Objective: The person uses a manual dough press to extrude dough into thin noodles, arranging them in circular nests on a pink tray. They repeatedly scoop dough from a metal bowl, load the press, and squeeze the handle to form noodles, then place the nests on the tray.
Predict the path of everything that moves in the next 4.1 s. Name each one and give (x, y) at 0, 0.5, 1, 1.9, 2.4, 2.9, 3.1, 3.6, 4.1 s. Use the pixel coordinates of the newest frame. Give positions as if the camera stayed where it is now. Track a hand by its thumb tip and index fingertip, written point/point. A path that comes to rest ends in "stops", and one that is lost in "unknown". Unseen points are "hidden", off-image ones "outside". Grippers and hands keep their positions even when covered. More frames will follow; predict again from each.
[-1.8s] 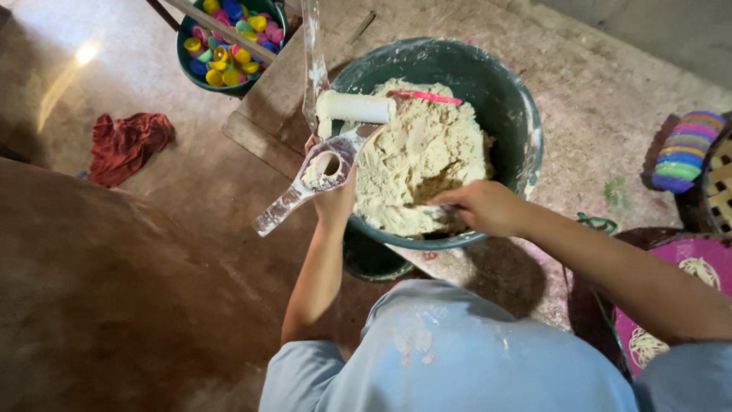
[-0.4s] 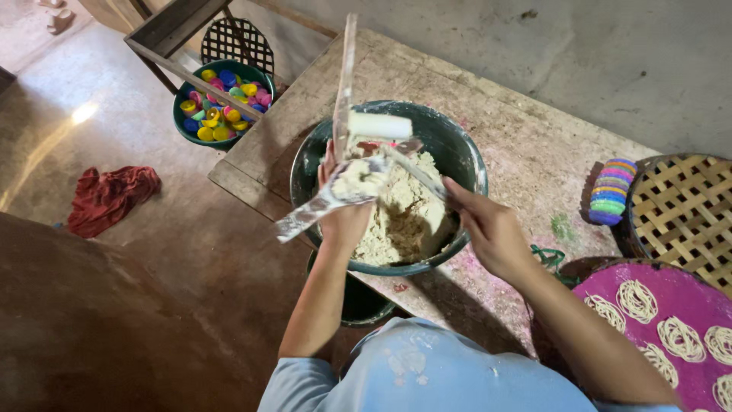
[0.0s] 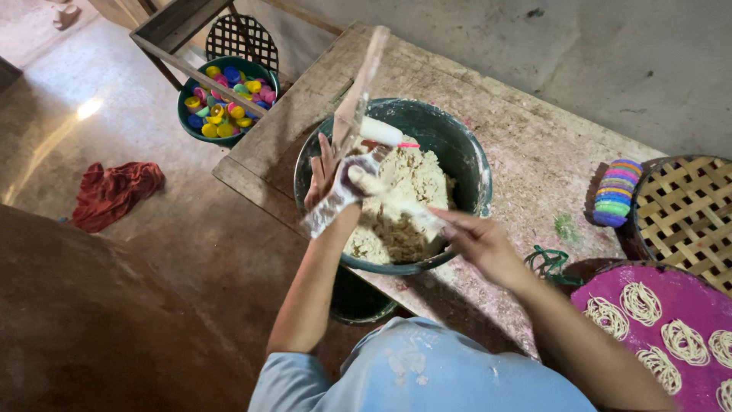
wooden dough press: (352, 166) (357, 187) (533, 268) outside outside outside (703, 392) (678, 345) (674, 323)
flat wooden spatula: (406, 208) (403, 206) (421, 220) (450, 242) stops
round bamboo tray with pink liner and green cords: (658, 338) (658, 338) (658, 338) (658, 338) (627, 365) (642, 380) (693, 393) stops
left hand: (372, 175)/(350, 142) (365, 203)/(357, 176) (483, 293)/(500, 258) outside (616, 269)/(629, 264) (547, 351)/(534, 315) (608, 304)/(598, 267) (644, 229)/(654, 244) (630, 215)/(640, 230)
right hand: (444, 233)/(428, 215) (467, 231)/(447, 212) (654, 231)/(567, 188) outside outside outside outside (718, 398)/outside (709, 373)/(675, 405)

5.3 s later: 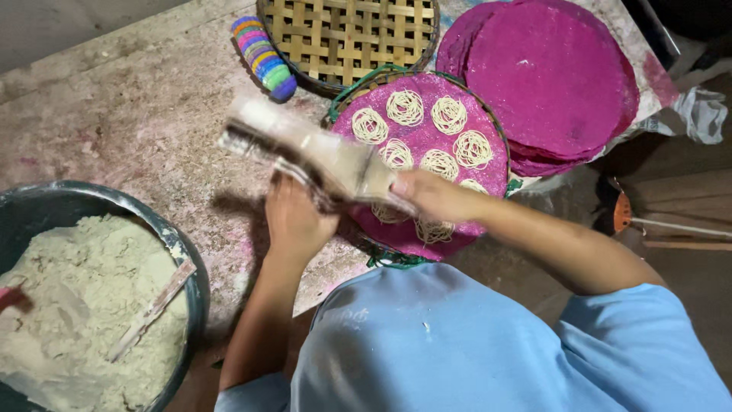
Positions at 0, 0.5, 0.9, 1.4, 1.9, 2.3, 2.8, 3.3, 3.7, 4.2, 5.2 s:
wooden dough press: (332, 166) (138, 284) (148, 286) (168, 269) (88, 348) outside (203, 170) (390, 114) (380, 133) (367, 122) (381, 86)
small noodle nest: hidden (349, 177) (352, 161) (341, 165) (276, 165) hidden hidden hidden hidden hidden hidden
left hand: (338, 204)/(318, 162) (192, 256)/(133, 253) (198, 260)/(137, 265) (213, 252)/(151, 257) (147, 304)/(72, 345) outside (229, 195)/(193, 172) (370, 190)/(368, 112) (257, 99)/(290, 98) (259, 91)/(282, 99) (306, 133)/(303, 112)
right hand: (400, 184)/(390, 204) (354, 194)/(330, 158) (364, 166)/(357, 152) (345, 177)/(334, 163) (286, 179)/(270, 160) (83, 283)/(4, 292) (283, 207)/(291, 224) (459, 126)/(433, 175) (426, 130)/(444, 169) (408, 125)/(427, 146) (420, 107)/(417, 113)

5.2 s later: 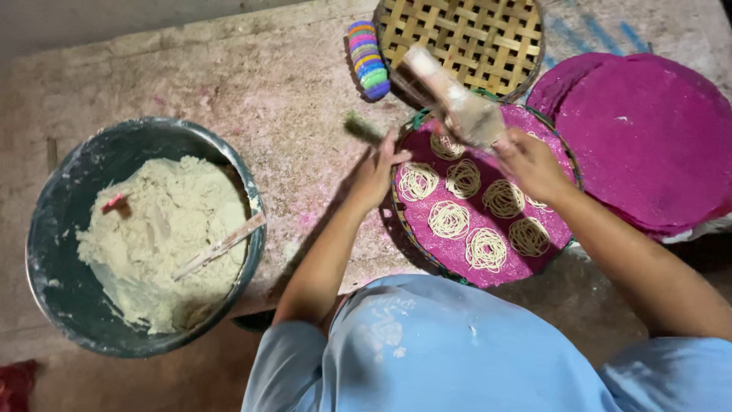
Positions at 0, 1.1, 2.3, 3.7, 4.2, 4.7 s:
wooden dough press: (467, 114) (627, 141) stops
left hand: (385, 139)/(387, 121) (642, 361)/(650, 331) (679, 258)/(674, 230) (546, 345)/(519, 328) (458, 304)/(429, 285) (392, 266)/(384, 250)
right hand: (499, 143)/(494, 148) (668, 311)/(663, 304) outside (633, 274)/(623, 260) (574, 201)/(558, 188) (576, 171)/(574, 153)

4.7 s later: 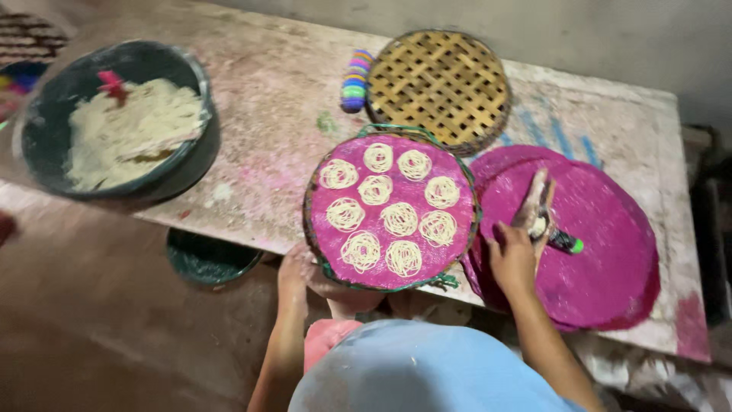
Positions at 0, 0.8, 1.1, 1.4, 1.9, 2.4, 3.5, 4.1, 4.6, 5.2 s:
wooden dough press: (540, 222) (540, 222) (540, 222) (540, 222) (525, 211) (529, 196) (339, 188) (361, 180) (301, 179) (121, 174)
round pink liner sheet: (570, 238) (622, 180) (500, 143) (418, 210) (403, 219) (414, 212) stops
left hand: (299, 252)/(304, 239) (266, 198)/(272, 188) (301, 195)/(313, 183) (342, 204)/(338, 167) (317, 201)/(320, 170) (322, 186)/(312, 154) (272, 137)/(285, 153) (323, 164)/(353, 182) (288, 215)/(303, 177) (90, 172)/(124, 165)
right hand: (489, 237)/(495, 222) (661, 125)/(672, 118) (418, 169)/(414, 166) (341, 249)/(338, 232) (506, 242)/(552, 226) (520, 237)/(505, 240) (365, 199)/(381, 213) (381, 192)/(396, 203) (345, 213)/(359, 179) (180, 167)/(183, 158)

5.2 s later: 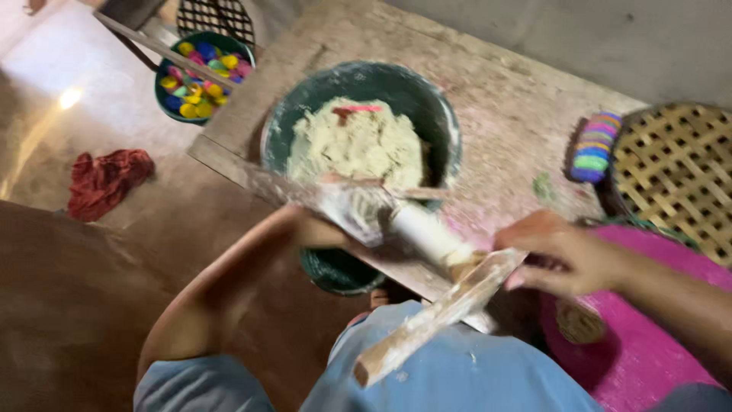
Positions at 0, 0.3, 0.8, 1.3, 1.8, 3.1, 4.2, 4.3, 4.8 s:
wooden dough press: (409, 246) (350, 167) (264, 143) (260, 141) (285, 133) (330, 154) (324, 146) (312, 139) (290, 120)
flat wooden spatula: (400, 192) (400, 192) (369, 169) (357, 202) (382, 164) (350, 147) (346, 157) (348, 149) (360, 166)
left hand: (367, 228)/(384, 218) (317, 193)/(339, 191) (294, 152)/(272, 131) (293, 149)/(270, 131) (314, 149)/(294, 116) (354, 177)/(350, 137) (344, 167)/(335, 122) (334, 157)/(321, 118) (318, 139)/(292, 99)
right hand: (508, 276)/(497, 257) (455, 114)/(433, 108) (418, 175)/(409, 171) (379, 213)/(357, 203) (425, 177)/(415, 173) (409, 146)/(398, 141) (389, 171)/(371, 150) (396, 160)/(380, 142) (388, 185)/(377, 169)

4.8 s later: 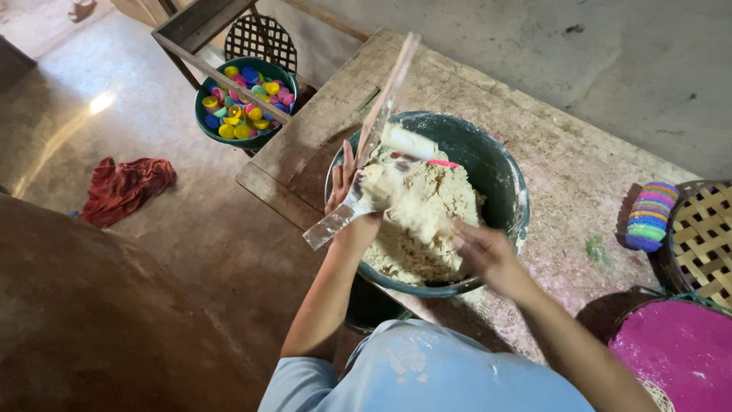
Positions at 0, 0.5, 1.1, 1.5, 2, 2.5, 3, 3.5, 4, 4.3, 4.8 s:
wooden dough press: (372, 174) (386, 180) (387, 191) (364, 187) (495, 258) outside outside outside outside (731, 372) (711, 357)
flat wooden spatula: (426, 220) (437, 210) (452, 190) (430, 196) (424, 224) (418, 252) stops
left hand: (387, 189)/(369, 150) (375, 174)/(357, 143) (387, 202)/(381, 177) (375, 206)/(345, 164) (463, 302)/(474, 283) outside/(664, 402) outside (695, 284)/(721, 278) (669, 261)/(688, 266) (671, 255)/(689, 263) (654, 281)/(666, 293)
right hand: (453, 242)/(440, 223) (456, 230)/(442, 215) (475, 202)/(463, 204) (461, 217)/(449, 210) (610, 264)/(594, 193) outside outside outside outside outside outside

